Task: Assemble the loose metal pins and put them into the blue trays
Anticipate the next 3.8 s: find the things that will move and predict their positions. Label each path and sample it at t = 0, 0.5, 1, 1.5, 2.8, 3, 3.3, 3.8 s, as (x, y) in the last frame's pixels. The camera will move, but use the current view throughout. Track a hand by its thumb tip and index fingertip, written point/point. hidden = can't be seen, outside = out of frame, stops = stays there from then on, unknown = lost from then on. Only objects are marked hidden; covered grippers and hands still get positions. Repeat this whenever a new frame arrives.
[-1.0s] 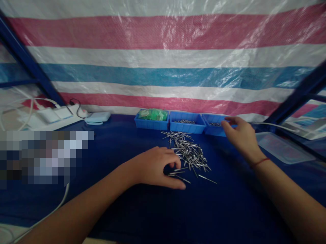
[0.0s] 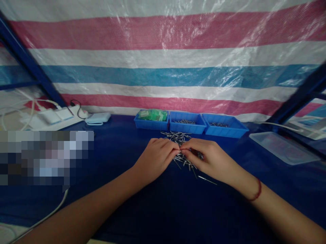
silver metal pin: hidden hidden hidden (139, 191) hidden (183, 159) (184, 152) (186, 139)
left hand: (179, 151)/(178, 153) (179, 148)/(180, 146) stops
right hand: (185, 153)/(180, 155) (181, 152)/(177, 157) (180, 153)/(177, 156) (185, 146)/(184, 147) unknown

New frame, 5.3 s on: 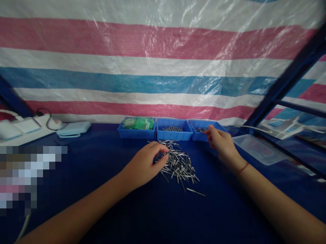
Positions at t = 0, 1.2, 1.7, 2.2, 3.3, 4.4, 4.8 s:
silver metal pin: (196, 192) (175, 153) (177, 153) (176, 154) hidden hidden hidden
left hand: (166, 155)/(170, 152) (173, 156)/(175, 162) (176, 159)/(179, 161) (173, 158)/(174, 156) (176, 170)/(178, 165) (169, 153)/(175, 152) (174, 157)/(176, 159)
right hand: (208, 124)/(204, 134) (179, 155)/(175, 154) (179, 157)/(177, 154) (178, 158)/(176, 154) (200, 132)/(195, 142) (178, 155)/(177, 153) (178, 157)/(178, 156)

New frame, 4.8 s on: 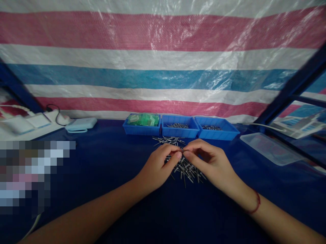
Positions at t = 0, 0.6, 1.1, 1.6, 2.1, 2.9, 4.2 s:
left hand: (180, 155)/(182, 157) (178, 154)/(178, 152) (176, 153)/(177, 144) (181, 169)/(186, 169) (182, 163)/(183, 165) (179, 154)/(180, 154) (175, 152)/(178, 152)
right hand: (185, 154)/(184, 153) (184, 157)/(182, 158) (218, 125)/(212, 131) (196, 139)/(194, 146) (191, 144)/(190, 152) (182, 157)/(175, 159) (185, 153)/(186, 151)

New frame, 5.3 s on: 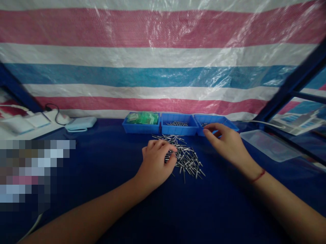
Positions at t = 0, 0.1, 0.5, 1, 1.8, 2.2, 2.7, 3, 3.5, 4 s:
silver metal pin: hidden hidden hidden (181, 153) (179, 152) (180, 152) (183, 147) (207, 124) hidden hidden
left hand: (172, 153)/(177, 152) (177, 160)/(178, 155) (178, 161)/(179, 160) (176, 155)/(180, 154) (177, 151)/(180, 152) (177, 151)/(180, 150) (177, 150)/(179, 152) (177, 151)/(180, 142) (188, 176)/(178, 171) (178, 164)/(175, 167)
right hand: (205, 131)/(203, 130) (196, 138)/(194, 137) (188, 153)/(183, 155) (183, 157)/(181, 160) (179, 157)/(175, 161) (180, 157)/(179, 159) (186, 151)/(186, 152) (209, 125)/(209, 129) (201, 132)/(199, 133) (187, 161)/(182, 163)

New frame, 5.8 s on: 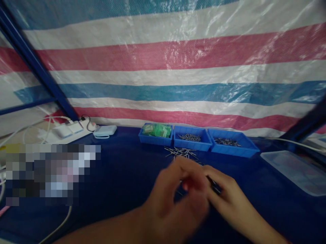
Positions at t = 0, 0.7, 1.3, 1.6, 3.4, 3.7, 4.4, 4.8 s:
silver metal pin: hidden (195, 176) (192, 171) (192, 170) hidden hidden hidden hidden
left hand: (182, 178)/(188, 176) (193, 176)/(195, 175) (187, 171)/(190, 169) (187, 168)/(188, 164) outside (184, 179)/(190, 178) (185, 179)/(188, 178) (185, 180)/(185, 181)
right hand: (197, 178)/(193, 181) (193, 182)/(186, 182) (194, 173)/(192, 173) (199, 175)/(197, 177) (196, 167)/(192, 158) (194, 167)/(191, 166) (190, 184)/(191, 181) (186, 186)/(182, 185)

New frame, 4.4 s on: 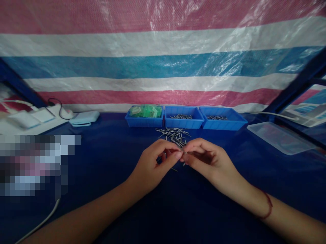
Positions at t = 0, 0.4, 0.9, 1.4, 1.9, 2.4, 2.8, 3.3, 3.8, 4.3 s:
silver metal pin: (182, 152) (180, 153) (180, 153) (180, 150) (189, 144) hidden hidden hidden hidden hidden
silver metal pin: hidden hidden hidden (172, 168) (172, 168) (172, 168) (174, 161) (180, 153) (177, 154) (175, 155)
left hand: (178, 153)/(181, 153) (177, 154)/(178, 156) (178, 155)/(179, 156) (174, 152)/(178, 150) (174, 152)/(178, 143) (164, 157)/(170, 157) (170, 160)/(170, 162) (175, 155)/(177, 158) (179, 159)/(181, 156) (175, 158)/(175, 155)
right hand: (183, 156)/(184, 154) (179, 159)/(175, 160) (178, 161)/(174, 164) (182, 153)/(181, 153) (196, 145)/(194, 148) (221, 116)/(221, 116) (192, 146)/(188, 145) (185, 155)/(185, 154) (186, 158)/(183, 158) (183, 159)/(180, 161)

